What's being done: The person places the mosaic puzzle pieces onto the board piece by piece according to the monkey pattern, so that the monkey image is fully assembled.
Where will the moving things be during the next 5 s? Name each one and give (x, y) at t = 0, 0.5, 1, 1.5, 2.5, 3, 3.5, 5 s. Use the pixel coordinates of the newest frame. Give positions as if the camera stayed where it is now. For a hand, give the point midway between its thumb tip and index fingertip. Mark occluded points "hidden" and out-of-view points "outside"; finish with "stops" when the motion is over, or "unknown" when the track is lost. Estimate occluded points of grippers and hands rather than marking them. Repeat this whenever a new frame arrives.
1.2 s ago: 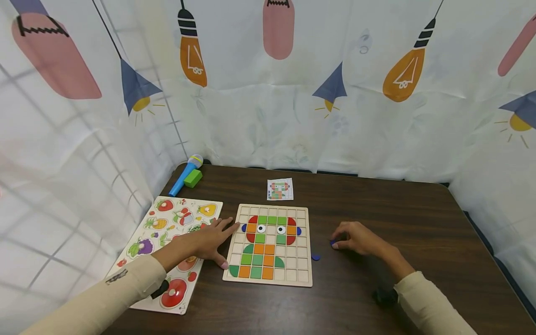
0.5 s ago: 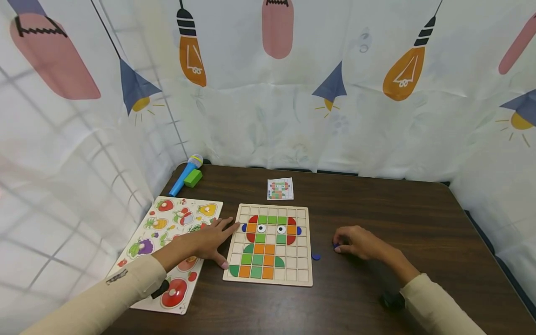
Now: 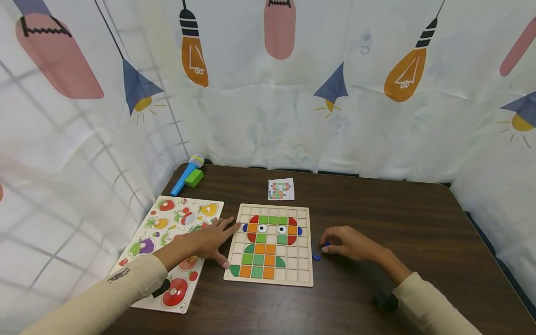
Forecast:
blue semicircle mosaic piece: (325, 245) (299, 246) (271, 249) (243, 256) (238, 259) (237, 259) stops
right hand: (314, 251) (285, 254) (258, 257) (232, 259) (229, 261) (228, 264) (229, 263) (305, 255)

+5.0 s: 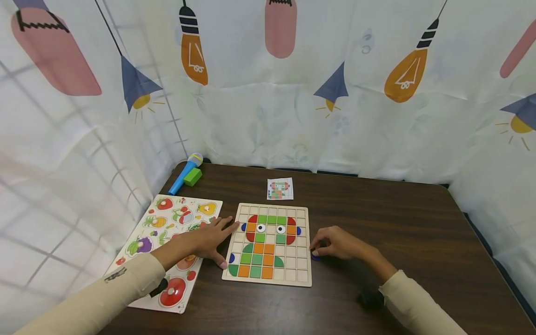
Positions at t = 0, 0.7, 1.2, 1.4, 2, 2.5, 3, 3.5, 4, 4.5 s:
blue semicircle mosaic piece: (315, 255) (315, 256) (314, 250) (303, 247) (251, 246) (237, 249) stops
right hand: (304, 255) (307, 262) (305, 257) (294, 253) (242, 249) (229, 250) (230, 248) (227, 250) (242, 237) (300, 230)

